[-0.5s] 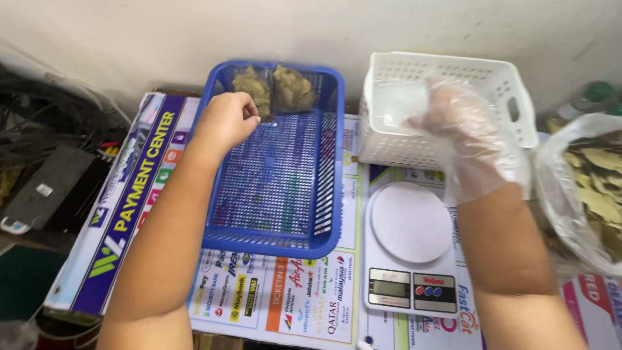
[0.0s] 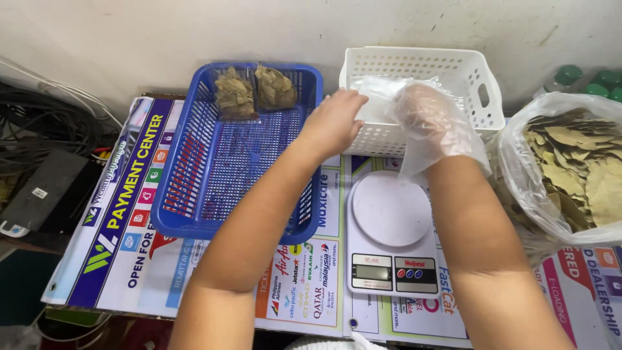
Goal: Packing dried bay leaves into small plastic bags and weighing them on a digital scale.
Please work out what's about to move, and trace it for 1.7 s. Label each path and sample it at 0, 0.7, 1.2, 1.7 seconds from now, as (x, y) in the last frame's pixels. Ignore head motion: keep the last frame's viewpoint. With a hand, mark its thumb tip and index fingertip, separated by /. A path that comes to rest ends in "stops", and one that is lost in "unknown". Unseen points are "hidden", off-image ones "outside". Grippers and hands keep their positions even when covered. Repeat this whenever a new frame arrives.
small clear plastic bag: (384, 99) (383, 98) (412, 84) (422, 188)
left hand: (361, 123)/(367, 101) (365, 121)/(364, 110) (416, 109)/(355, 37) (409, 214)/(405, 198)
right hand: (398, 113)/(399, 113) (404, 88)/(404, 88) (447, 88)/(460, 105) (452, 216)/(454, 190)

